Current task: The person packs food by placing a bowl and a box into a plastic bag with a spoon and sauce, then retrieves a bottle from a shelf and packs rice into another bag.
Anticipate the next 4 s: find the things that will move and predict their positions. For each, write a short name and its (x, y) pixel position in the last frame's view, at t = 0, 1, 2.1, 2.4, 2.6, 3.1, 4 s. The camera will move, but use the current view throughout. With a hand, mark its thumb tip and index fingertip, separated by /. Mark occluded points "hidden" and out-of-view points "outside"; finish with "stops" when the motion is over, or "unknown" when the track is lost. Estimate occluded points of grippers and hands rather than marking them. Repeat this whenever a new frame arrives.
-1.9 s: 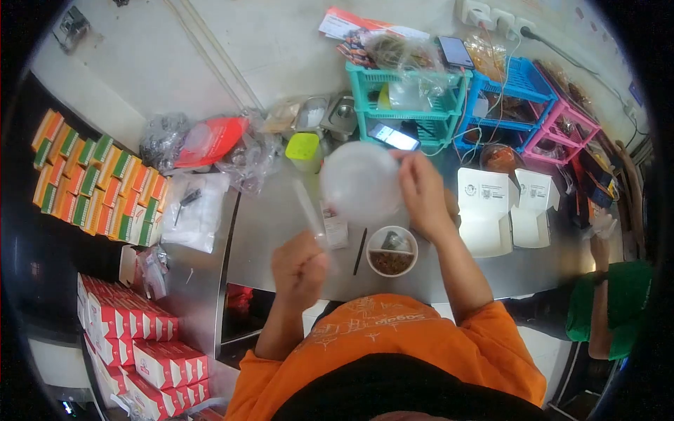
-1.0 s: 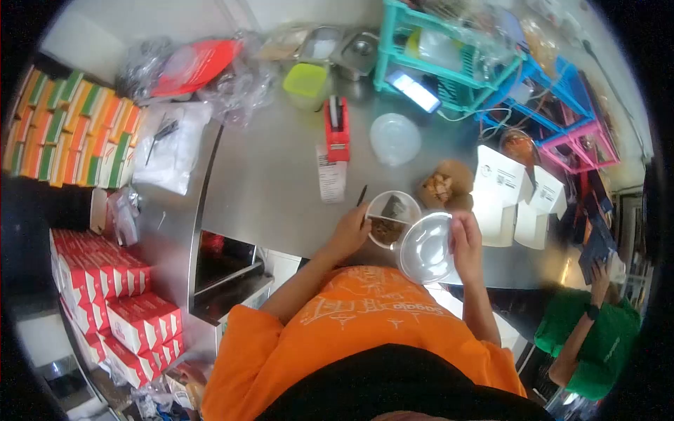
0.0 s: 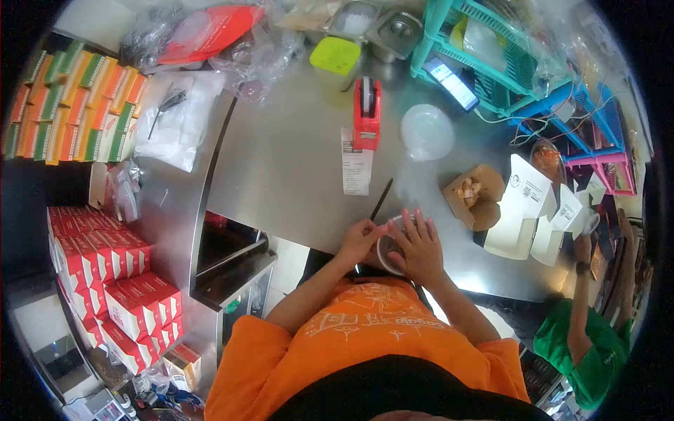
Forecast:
clear round plastic lid: (400, 244) (396, 227) (288, 186) (283, 177) (292, 175) stops
round paper bowl of food: (400, 246) (396, 229) (288, 187) (282, 178) (292, 176) stops
lime green square lid: (335, 55) (335, 55) (335, 55) (335, 55) (336, 55) (327, 60) (359, 69)
square plastic tub of green powder: (336, 72) (336, 72) (336, 72) (336, 72) (336, 75) (322, 75) (245, 106)
left hand: (386, 230)/(380, 236) (383, 237)/(384, 241) (267, 167)/(271, 174) (267, 133)/(266, 134) (301, 95)/(294, 76) (333, 71)/(311, 53) (269, 114)/(233, 82)
right hand: (394, 254)/(394, 224) (392, 235)/(392, 204) (276, 182)/(274, 153) (283, 159)/(282, 130) (329, 71)/(338, 44) (317, 71)/(317, 54) (472, 86)/(473, 86)

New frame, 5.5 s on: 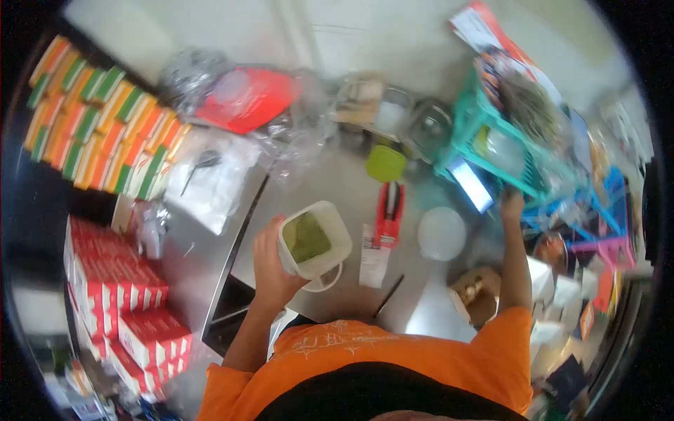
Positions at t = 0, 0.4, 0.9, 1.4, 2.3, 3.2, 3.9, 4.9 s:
square plastic tub of green powder: (314, 239) (374, 289) (387, 347) (402, 352) (430, 319) (429, 318) (405, 301) (331, 181)
black-handled spoon: hidden (486, 303) (404, 357) (417, 361) (504, 333) (510, 325) (418, 329) hidden
left hand: (320, 266)/(286, 220) (361, 317)/(372, 262) (369, 363)/(406, 336) (379, 366)/(418, 342) (406, 340)/(433, 303) (408, 338)/(431, 299) (394, 329)/(401, 277) (336, 204)/(315, 168)
right hand: (506, 190)/(510, 184) (509, 326)/(511, 314) (407, 370)/(411, 364) (428, 376)/(431, 371) (511, 350)/(513, 345) (517, 341)/(519, 336) (452, 340)/(448, 332) (375, 176)/(377, 173)

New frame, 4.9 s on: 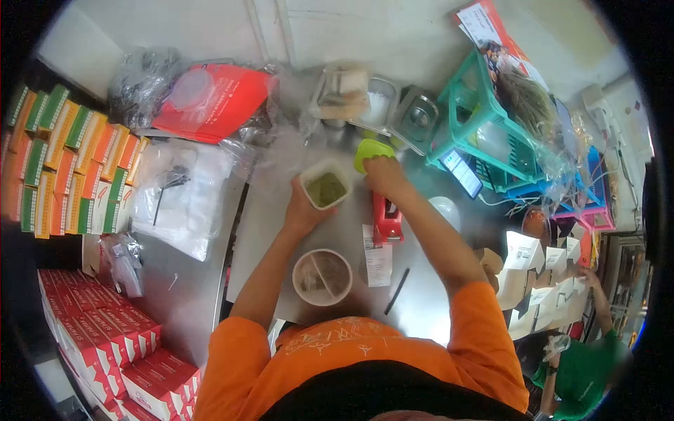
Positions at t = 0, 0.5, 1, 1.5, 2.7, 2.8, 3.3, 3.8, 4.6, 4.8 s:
lime green square lid: (372, 155) (368, 153) (368, 149) (327, 178) (347, 149) stops
square plastic tub of green powder: (325, 186) (322, 186) (329, 186) (329, 195) (356, 169) stops
brown kraft food box: (490, 267) (490, 267) (490, 267) (490, 267) (483, 276) (476, 281) (463, 324) (473, 312) (470, 299) (472, 301)
left hand: (335, 211)/(305, 174) (308, 196)/(293, 182) (286, 189)/(295, 186) (307, 186)/(306, 189) (474, 283)/(461, 277) (471, 283)/(457, 278) (437, 327)/(429, 330) (430, 327)/(427, 307) (459, 306)/(461, 296) (456, 299)/(457, 285)
right hand: (370, 175)/(371, 171) (369, 161)/(369, 157) (376, 150)/(380, 142) (348, 169)/(352, 168) (478, 294)/(479, 291) (479, 299)/(485, 288) (471, 329)/(477, 316) (473, 335)/(488, 321) (453, 313)/(465, 306) (470, 307)/(497, 300)

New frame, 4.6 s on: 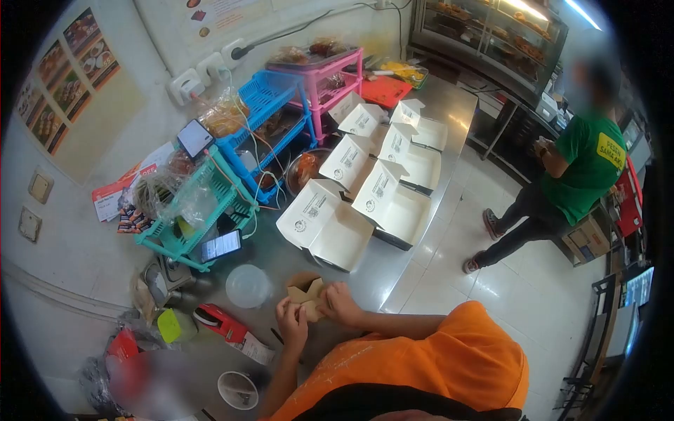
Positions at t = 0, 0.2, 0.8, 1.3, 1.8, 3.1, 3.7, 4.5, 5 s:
brown kraft food box: (306, 296) (305, 297) (310, 300) (306, 305) (315, 312) (317, 304) (309, 311) (313, 313) (318, 316)
left hand: (305, 310)/(299, 303) (301, 308)/(290, 301) (303, 308)/(301, 288) (303, 312)/(294, 298) (311, 320)/(292, 303) (317, 327)/(312, 324) (312, 336)/(301, 328) (306, 321)/(296, 314) (309, 323)/(302, 315)
right hand: (321, 312)/(321, 297) (316, 297)/(317, 269) (324, 309)/(314, 292) (315, 321)/(314, 306) (334, 310)/(336, 285) (320, 279)/(326, 282) (337, 334)/(325, 321) (330, 318)/(330, 306) (330, 322)/(318, 310)

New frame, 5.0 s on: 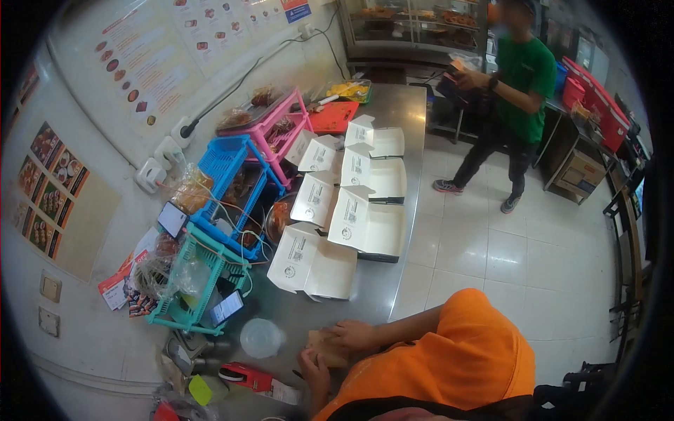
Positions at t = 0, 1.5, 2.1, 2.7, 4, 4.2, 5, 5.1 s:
brown kraft food box: (327, 348) (344, 352) (347, 345) (316, 367) stops
left hand: (322, 356)/(314, 351) (328, 357)/(333, 358) (340, 356)/(334, 350) outside outside outside outside outside
right hand: (341, 350)/(326, 343) (351, 353)/(340, 358) (357, 367)/(340, 362) (308, 381)/(295, 368) outside outside outside outside

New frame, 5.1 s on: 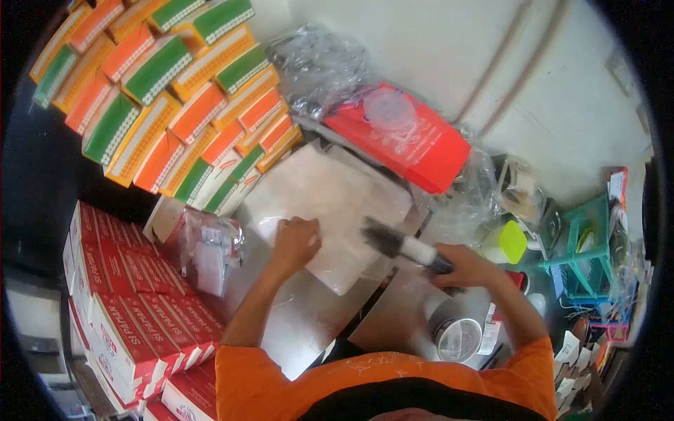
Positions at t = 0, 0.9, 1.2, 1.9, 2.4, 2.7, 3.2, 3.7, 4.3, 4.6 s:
bundle of black ties in clear wrap: (405, 247) (443, 126) (446, 139) (446, 139) hidden hidden hidden hidden hidden hidden
translucent plastic bag: (326, 216) (318, 206) (343, 209) (459, 296) hidden outside outside outside outside outside
left hand: (318, 238)/(317, 227) (302, 202)/(300, 198) (321, 183)/(319, 182) (506, 253)/(500, 233) unknown
right hand: (434, 281)/(430, 256) (451, 152)/(464, 131) (513, 218)/(537, 192) (535, 353)/(540, 342) outside/(566, 412) unknown

